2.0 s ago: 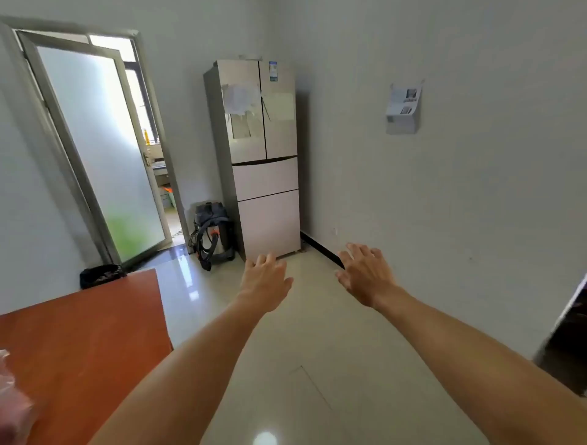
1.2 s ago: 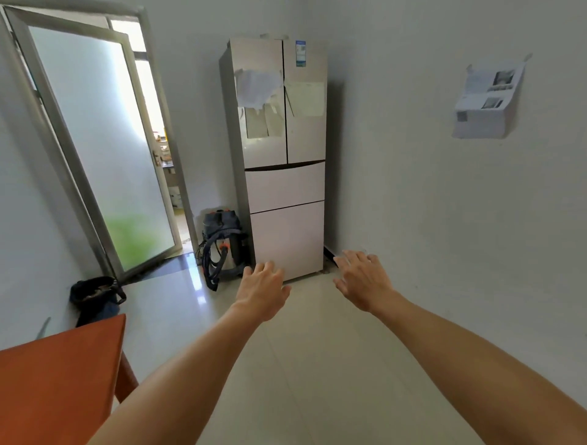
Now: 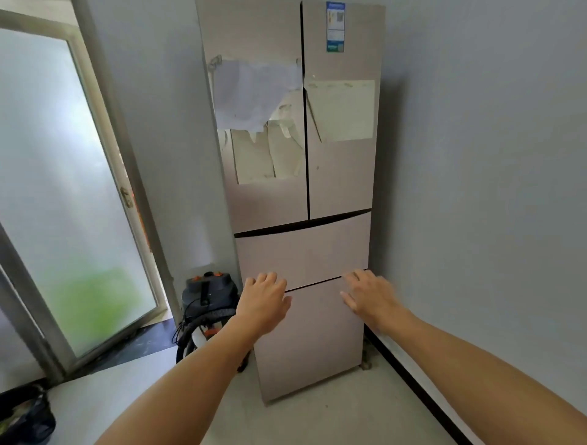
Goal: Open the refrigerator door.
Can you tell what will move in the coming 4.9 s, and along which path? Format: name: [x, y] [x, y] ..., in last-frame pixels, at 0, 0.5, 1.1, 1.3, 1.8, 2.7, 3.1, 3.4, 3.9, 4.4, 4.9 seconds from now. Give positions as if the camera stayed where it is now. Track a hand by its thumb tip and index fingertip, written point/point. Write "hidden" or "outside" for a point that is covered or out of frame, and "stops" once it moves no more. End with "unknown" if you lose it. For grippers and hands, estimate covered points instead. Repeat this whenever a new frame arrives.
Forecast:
right upper refrigerator door: [341, 115] [341, 115] [339, 130] [339, 132] [347, 134] [387, 109] [397, 110] [398, 111] [375, 167] stops
left upper refrigerator door: [260, 121] [260, 121] [260, 121] [260, 121] [260, 121] [260, 121] [260, 121] [260, 121] [260, 121] [260, 121] [259, 136]
left hand: [291, 294]/[282, 286] [298, 219]/[293, 216] [307, 186]/[314, 176] [307, 186]/[315, 174] [325, 188]/[332, 183] [372, 135]/[369, 139] [420, 132]/[417, 134] [426, 132]/[422, 132] [373, 171]/[371, 167] [281, 222]/[286, 229] [265, 221]/[271, 227]
right hand: [342, 290]/[346, 277] [333, 226]/[338, 221] [335, 203]/[331, 215] [335, 201]/[329, 214] [346, 207]/[341, 215] [383, 201]/[379, 191] [419, 198]/[424, 197] [422, 194]/[426, 195] [396, 198]/[394, 194] [314, 187]/[311, 180] [296, 175]/[303, 157]

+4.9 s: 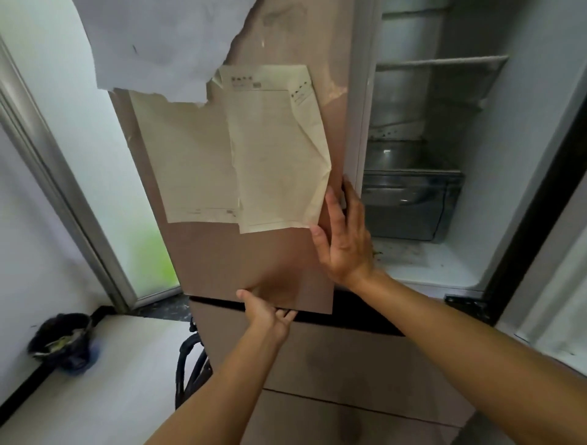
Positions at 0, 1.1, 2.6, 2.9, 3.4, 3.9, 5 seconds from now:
left upper refrigerator door: [234, 110] [135, 105] [47, 87] [138, 193] stops
clear plastic refrigerator drawer: [404, 206] [404, 206] [404, 206] [404, 206] [404, 206] [340, 209] [334, 254]
left hand: [244, 286]/[267, 289] [58, 371]/[84, 364] outside [216, 233]/[220, 220] [319, 186]/[311, 166] [305, 188]/[303, 179] [276, 244]/[277, 217]
right hand: [311, 221]/[332, 181] [262, 352]/[268, 306] [168, 301]/[181, 278] [325, 232]/[335, 221] [355, 176]/[370, 163] [362, 190]/[375, 182] [344, 228]/[357, 204]

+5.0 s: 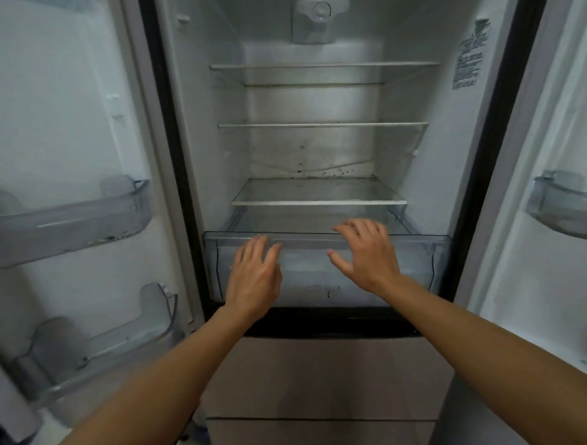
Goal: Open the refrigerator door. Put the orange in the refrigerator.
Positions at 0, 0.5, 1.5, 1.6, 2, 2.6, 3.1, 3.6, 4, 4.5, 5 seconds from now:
clear plastic refrigerator drawer: [326, 271] [316, 281] stops
left hand: [274, 267]/[274, 244] outside unknown
right hand: [331, 250]/[338, 230] [165, 415]/[163, 405] unknown

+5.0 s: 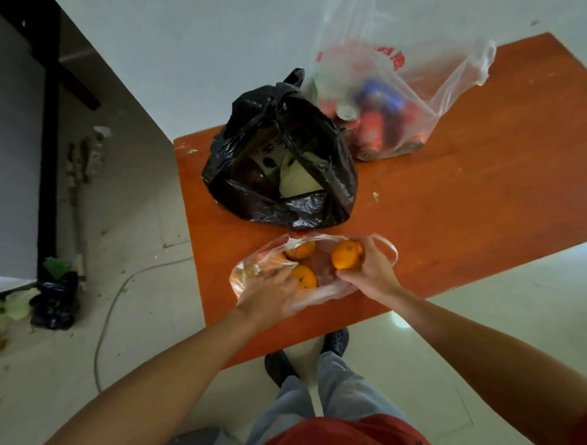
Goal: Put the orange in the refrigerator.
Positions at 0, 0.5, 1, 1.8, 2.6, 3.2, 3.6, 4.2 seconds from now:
clear plastic bag for oranges: [298, 273] [299, 276] [311, 278] stops
orange: [302, 279] [317, 300] [311, 299] outside hidden hidden hidden hidden
orange: [348, 256] [361, 274] [393, 260] outside hidden hidden hidden hidden
left hand: [286, 306]/[286, 294] [308, 310]/[328, 282] [321, 288]/[328, 251] outside unknown
right hand: [336, 274]/[347, 242] [348, 291]/[363, 255] [366, 274]/[391, 243] outside unknown

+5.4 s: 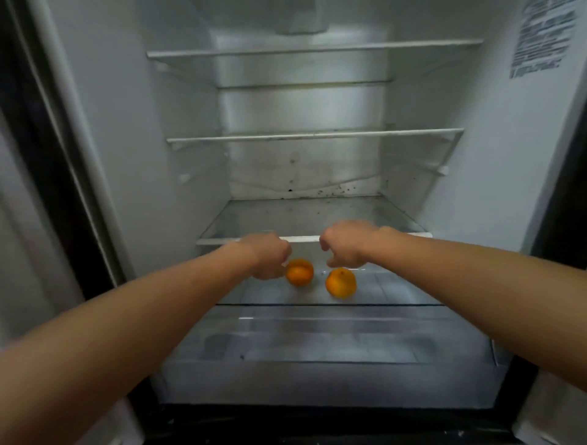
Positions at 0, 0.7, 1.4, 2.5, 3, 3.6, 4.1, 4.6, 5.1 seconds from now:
right hand: [326, 261]/[327, 248] outside unknown

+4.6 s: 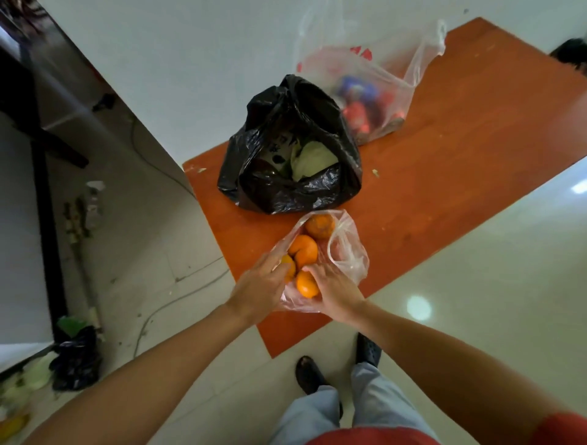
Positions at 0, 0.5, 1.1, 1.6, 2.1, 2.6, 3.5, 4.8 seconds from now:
orange: [286, 268] [294, 262] [303, 256] [489, 244] outside outside outside hidden
orange: [308, 284] [361, 278] [358, 260] outside outside outside hidden hidden
left hand: [284, 277]/[289, 271] [279, 288]/[285, 257] [309, 272]/[302, 238] [493, 277]/[500, 230] outside outside unknown
right hand: [300, 304]/[302, 271] [361, 296]/[355, 262] [345, 280]/[350, 246] [580, 297]/outside outside outside unknown

